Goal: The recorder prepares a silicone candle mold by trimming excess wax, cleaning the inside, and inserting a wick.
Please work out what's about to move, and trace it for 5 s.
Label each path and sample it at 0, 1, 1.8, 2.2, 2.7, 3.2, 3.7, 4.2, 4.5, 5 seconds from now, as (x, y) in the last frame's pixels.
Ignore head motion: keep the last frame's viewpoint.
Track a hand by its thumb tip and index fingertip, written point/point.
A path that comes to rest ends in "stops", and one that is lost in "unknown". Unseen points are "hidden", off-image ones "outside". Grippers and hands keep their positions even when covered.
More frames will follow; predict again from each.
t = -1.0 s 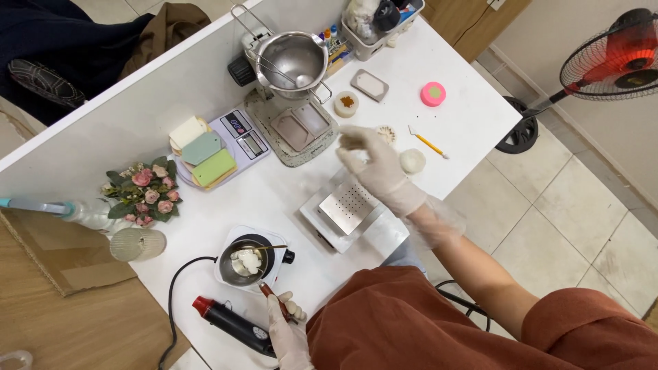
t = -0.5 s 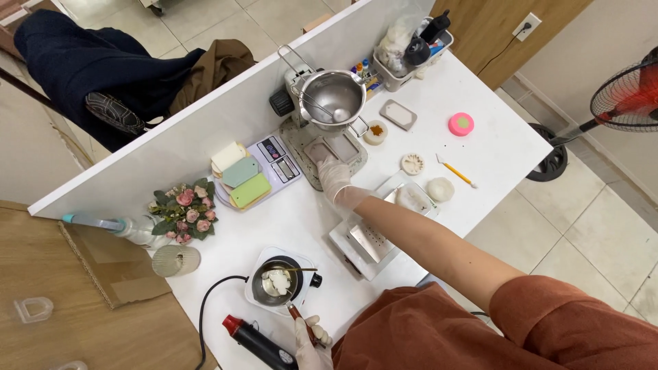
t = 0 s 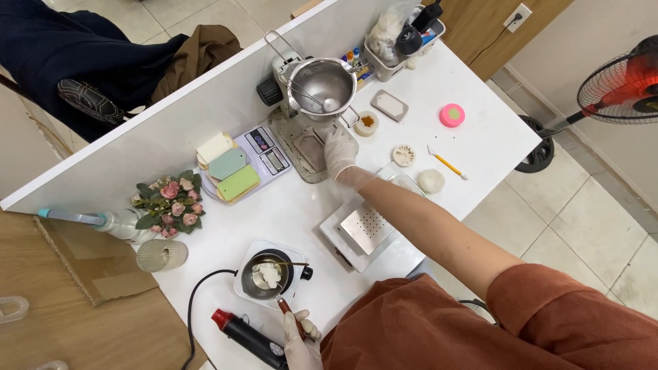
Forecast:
gray rectangular silicone mold: (328, 134) (354, 219) (369, 245) (375, 251) stops
small steel wax pot with wooden handle: (265, 276) (266, 277) (265, 277) (272, 280) (277, 283) (282, 284) stops
thin gold stirring spoon: (289, 263) (289, 263) (289, 263) (289, 263) (275, 275) (276, 280) (278, 282) (286, 279) (288, 280) (289, 273)
left hand: (286, 314)/(303, 314) (288, 315)/(305, 314) (290, 309)/(307, 307) (293, 306)/(312, 300) (303, 307)/(321, 306) (306, 307)/(323, 307) stops
right hand: (337, 152)/(335, 134) (383, 224)/(380, 222) (392, 280)/(387, 253) (296, 278)/(298, 231) (275, 275)/(273, 271) (276, 283)/(277, 277) (270, 280)/(285, 278) (280, 281)/(289, 273) (287, 282)/(301, 279) (292, 271)/(295, 265)

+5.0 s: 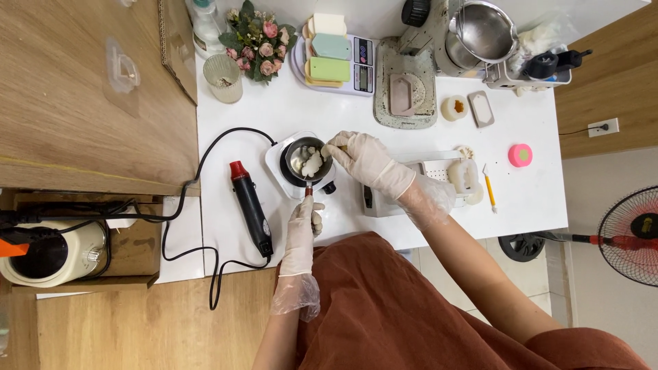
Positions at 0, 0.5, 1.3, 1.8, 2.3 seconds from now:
small steel wax pot with wooden handle: (308, 159) (308, 160) (306, 158) (301, 156) (291, 153)
thin gold stirring spoon: (323, 151) (328, 151) (314, 148) (316, 150) (310, 147)
left hand: (308, 199)/(321, 208) (307, 198)/(320, 208) (306, 196)/(320, 206) (300, 194)/(313, 203) (265, 205)/(255, 205)
right hand: (329, 150)/(331, 149) (331, 150)/(331, 154) (322, 149)/(318, 146) (320, 149)/(318, 144) (316, 154)/(335, 134)

